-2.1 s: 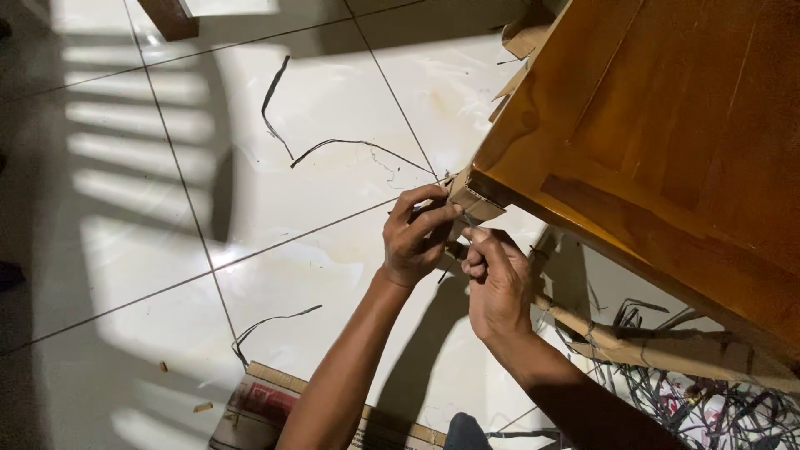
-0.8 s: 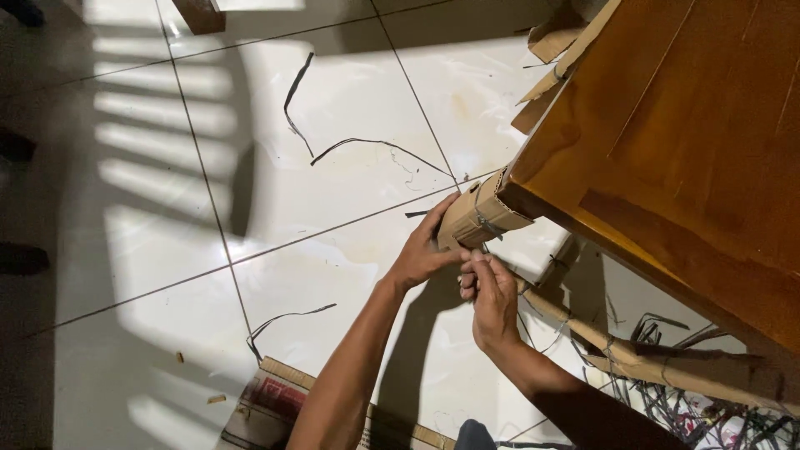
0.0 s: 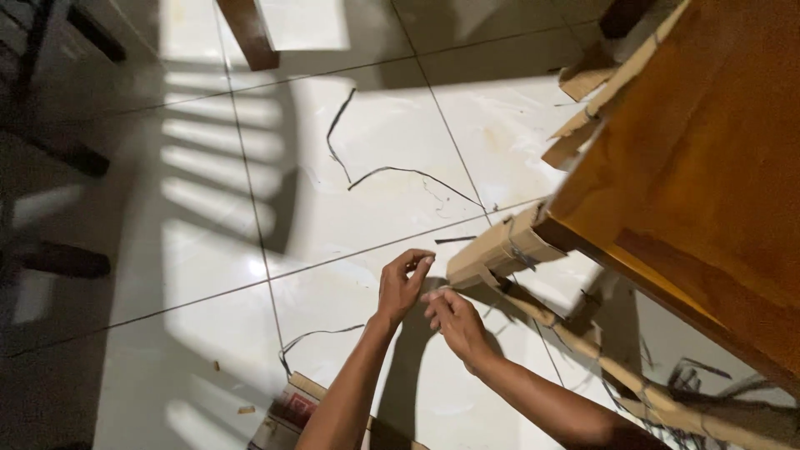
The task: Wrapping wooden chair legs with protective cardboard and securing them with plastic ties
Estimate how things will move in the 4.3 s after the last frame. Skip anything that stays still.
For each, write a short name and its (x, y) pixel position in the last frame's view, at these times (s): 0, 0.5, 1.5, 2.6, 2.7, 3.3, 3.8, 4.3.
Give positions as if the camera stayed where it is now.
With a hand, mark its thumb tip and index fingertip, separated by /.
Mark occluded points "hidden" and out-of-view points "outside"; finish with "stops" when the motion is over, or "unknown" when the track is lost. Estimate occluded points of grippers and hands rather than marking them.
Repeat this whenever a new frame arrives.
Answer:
black plastic tie strip: (416, 171) (416, 171) (421, 281) (505, 270) (511, 268) (486, 285) (478, 288) (473, 285)
left hand: (431, 257)/(434, 255) (366, 216)/(361, 203) (459, 343)/(460, 339) (497, 285)/(479, 242) (495, 286)/(480, 245) (485, 299)/(478, 241) (489, 290)/(488, 246) (462, 260)/(471, 228)
right hand: (434, 295)/(423, 300) (376, 283)/(387, 258) (437, 275)/(424, 278) (523, 307)/(522, 295) (536, 286)/(531, 280) (487, 291)/(508, 301) (486, 283)/(488, 261) (475, 279)/(486, 240)

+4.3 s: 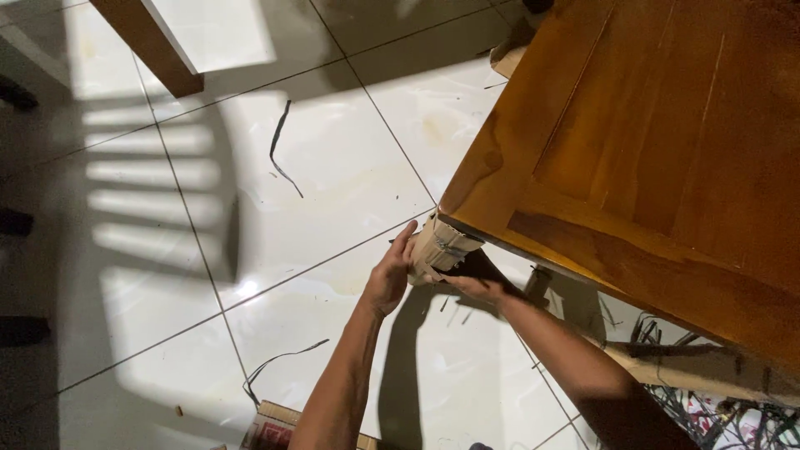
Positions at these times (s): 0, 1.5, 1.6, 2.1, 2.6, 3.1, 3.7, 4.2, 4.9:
black plastic tie strip: (430, 278) (427, 272) (428, 271) (426, 268) (431, 273) (441, 286) (449, 287) (439, 292) (430, 276)
left hand: (408, 256)/(414, 222) (406, 251)/(423, 216) (406, 250)/(428, 213) (410, 246)/(410, 249) (418, 270)/(426, 277) (430, 273)/(433, 280) (452, 284)/(446, 284) (454, 295)/(447, 293) (448, 318)/(450, 310)
right hand: (423, 273)/(432, 231) (426, 259)/(425, 242) (427, 254)/(426, 240) (442, 236)/(435, 236) (463, 246)/(455, 255) (456, 295)/(451, 297) (455, 305)/(453, 310) (443, 293)/(447, 289) (455, 300)/(455, 299)

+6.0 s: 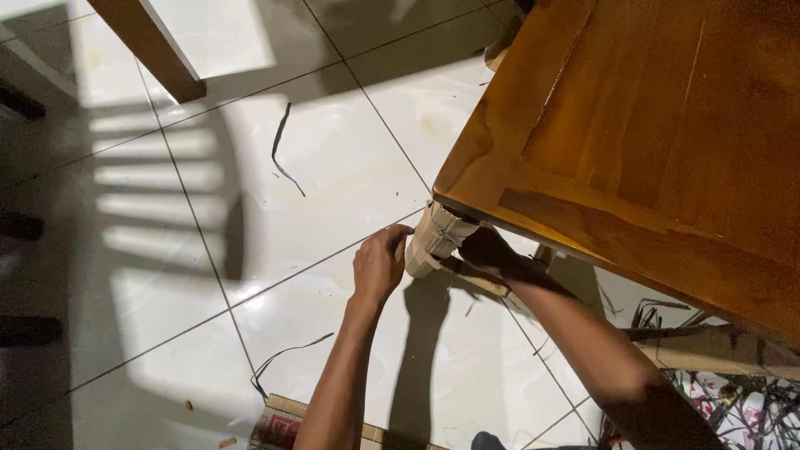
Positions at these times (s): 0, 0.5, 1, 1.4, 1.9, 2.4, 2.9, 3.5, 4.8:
black plastic tie strip: (425, 259) (422, 266) (422, 267) (436, 270) stops
left hand: (402, 240)/(413, 232) (405, 259)/(411, 259) (406, 266)/(409, 264) (423, 271)/(424, 270) (437, 272)/(437, 273) (443, 276)/(439, 275) (444, 279)/(443, 280) (435, 284)/(434, 285) (438, 282)/(435, 270)
right hand: (463, 245)/(466, 239) (463, 266)/(461, 257) (474, 267)/(475, 269) (478, 277)/(488, 283) (445, 294)/(442, 292) (449, 279)/(450, 281) (437, 276)/(440, 268) (442, 275)/(433, 271) (441, 274)/(444, 283)

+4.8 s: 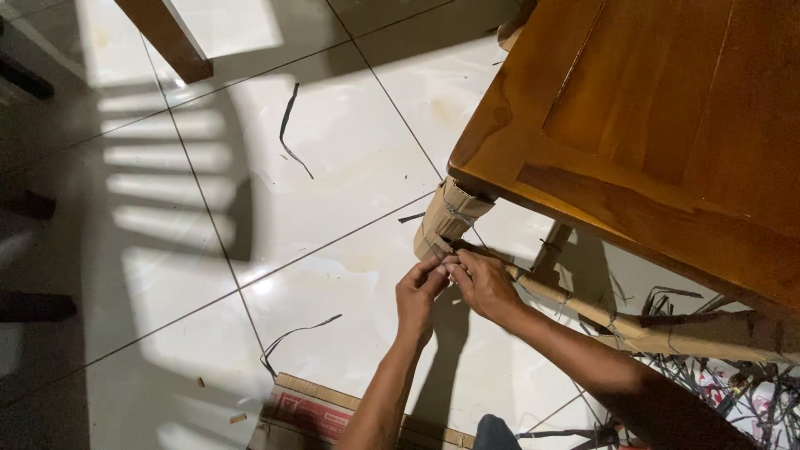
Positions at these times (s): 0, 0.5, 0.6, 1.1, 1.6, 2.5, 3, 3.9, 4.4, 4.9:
left hand: (446, 269)/(443, 258) (424, 259)/(425, 265) (417, 254)/(419, 262) (422, 249)/(430, 256) (422, 246)/(428, 252) (431, 259)/(437, 264) (416, 242)/(415, 240) (418, 241)/(417, 240) (425, 258)/(426, 259) (424, 257)/(435, 260)
right hand: (449, 261)/(452, 270) (466, 267)/(463, 263) (476, 264)/(475, 260) (480, 263)/(478, 261) (476, 259)/(479, 259) (470, 263)/(475, 273) (472, 259)/(476, 272) (488, 263)/(488, 269) (457, 258)/(451, 254) (448, 254)/(447, 258)

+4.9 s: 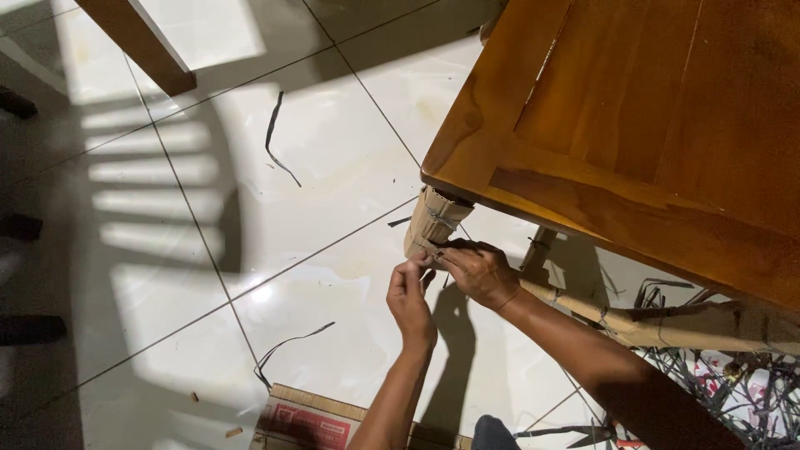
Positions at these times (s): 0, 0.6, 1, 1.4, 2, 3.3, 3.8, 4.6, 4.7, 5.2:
left hand: (413, 261)/(425, 264) (430, 253)/(433, 258) (429, 250)/(435, 255) (429, 250)/(434, 256) (432, 267)/(438, 258) (431, 257)/(432, 252) (424, 255)/(427, 254) (422, 248)/(423, 252) stops
right hand: (438, 258)/(437, 261) (444, 259)/(440, 260) (449, 258)/(452, 260) (442, 255)/(445, 257) (443, 261)/(442, 258) (449, 259)/(453, 268) (454, 252)/(458, 259) (446, 263)/(463, 274) (449, 267)/(468, 280) (453, 275)/(466, 282)

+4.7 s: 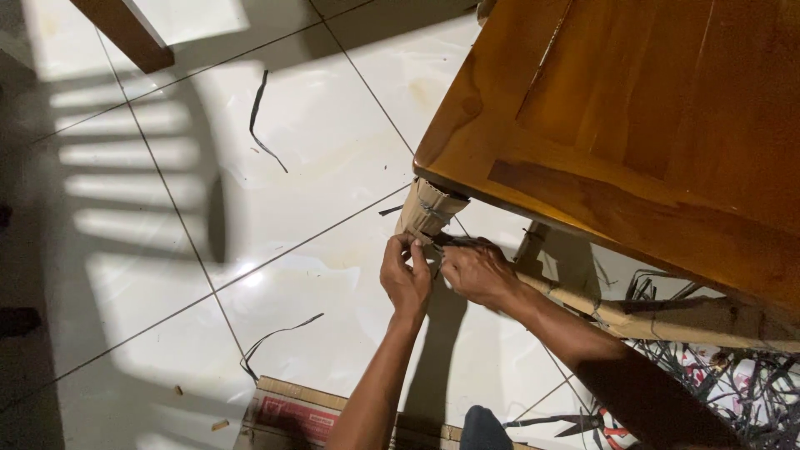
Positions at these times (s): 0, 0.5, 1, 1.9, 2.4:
black plastic tie strip: (429, 246) (430, 245) (432, 246) (418, 246) (460, 259)
wooden chair with cardboard-wrapped legs: (661, 100) (661, 100) (661, 100) (666, 116) (715, 103)
left hand: (413, 241)/(415, 245) (412, 240)/(415, 244) (413, 246)/(400, 203) (383, 200)/(394, 195) (422, 221)/(448, 216)
right hand: (442, 261)/(461, 274) (445, 270)/(458, 277) (460, 283)/(461, 277) (545, 290)/(523, 287) (573, 282)/(563, 291)

